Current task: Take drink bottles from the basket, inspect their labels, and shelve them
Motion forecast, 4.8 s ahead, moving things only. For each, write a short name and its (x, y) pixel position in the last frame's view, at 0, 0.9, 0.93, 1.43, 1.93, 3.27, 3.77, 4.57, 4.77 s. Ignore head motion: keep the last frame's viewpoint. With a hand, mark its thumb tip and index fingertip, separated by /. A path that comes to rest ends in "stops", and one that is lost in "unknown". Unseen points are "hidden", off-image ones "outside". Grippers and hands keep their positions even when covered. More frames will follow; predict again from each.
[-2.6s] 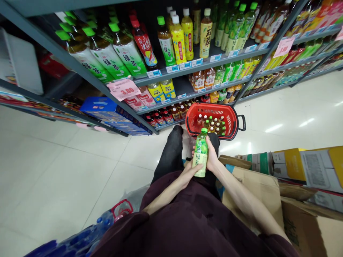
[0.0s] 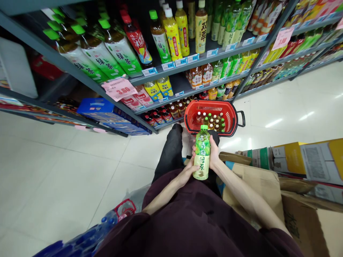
right hand: (209, 135)/(196, 141) (211, 134)/(198, 139) (211, 134)/(198, 139) (211, 134)/(199, 139) (211, 134)/(198, 139) (208, 135)/(196, 141) (208, 134)/(196, 141) (204, 137)/(196, 140) (202, 141)/(197, 140)

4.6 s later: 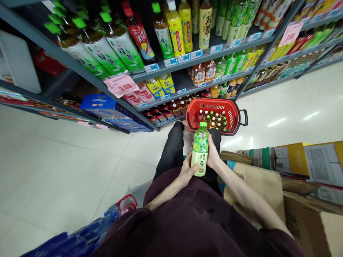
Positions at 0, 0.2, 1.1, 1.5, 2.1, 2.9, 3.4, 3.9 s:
left hand: (201, 164)/(198, 151) (206, 166)/(199, 151) (198, 156)/(202, 148) (193, 152)/(200, 150) (194, 155)/(197, 152) (195, 156)/(199, 153) (194, 157)/(199, 153) (197, 161)/(202, 153)

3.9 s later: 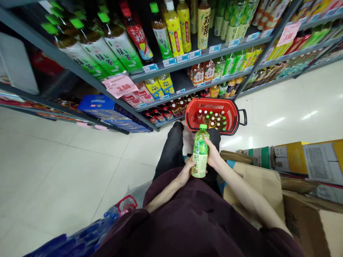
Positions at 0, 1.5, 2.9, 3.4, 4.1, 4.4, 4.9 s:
left hand: (196, 161)/(202, 153) (197, 159)/(199, 154) (196, 160)/(201, 155) (202, 163)/(200, 154) (205, 170)/(200, 156) stops

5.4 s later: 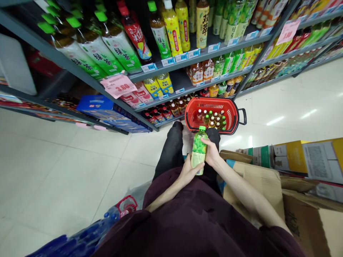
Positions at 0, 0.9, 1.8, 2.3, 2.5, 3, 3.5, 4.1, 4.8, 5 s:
left hand: (204, 163)/(196, 152) (193, 157)/(205, 162) (199, 163)/(200, 154) (199, 163)/(201, 155) (199, 163)/(200, 154) (199, 163)/(200, 153) (198, 162)/(201, 154) stops
right hand: (200, 139)/(202, 137) (207, 132)/(197, 136) (197, 136)/(196, 141) stops

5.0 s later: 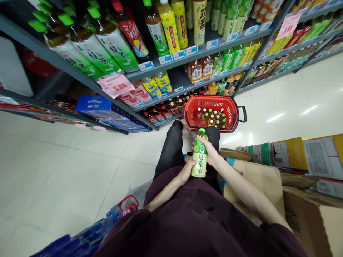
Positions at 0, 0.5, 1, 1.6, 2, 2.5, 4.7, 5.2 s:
green tea bottle with green cap: (200, 154) (198, 153) (191, 148) (190, 142) (187, 144) (190, 145) hidden hidden
left hand: (197, 160)/(202, 154) (198, 159)/(196, 150) (195, 155)/(191, 145) (186, 156)/(187, 140) (181, 149)/(177, 125) (188, 140)/(197, 133) (236, 0)/outside outside
right hand: (196, 135)/(196, 140) (197, 135)/(197, 138) (196, 137)/(193, 135) (181, 155)/(184, 145) (187, 155)/(187, 144) (183, 153)/(186, 140) unknown

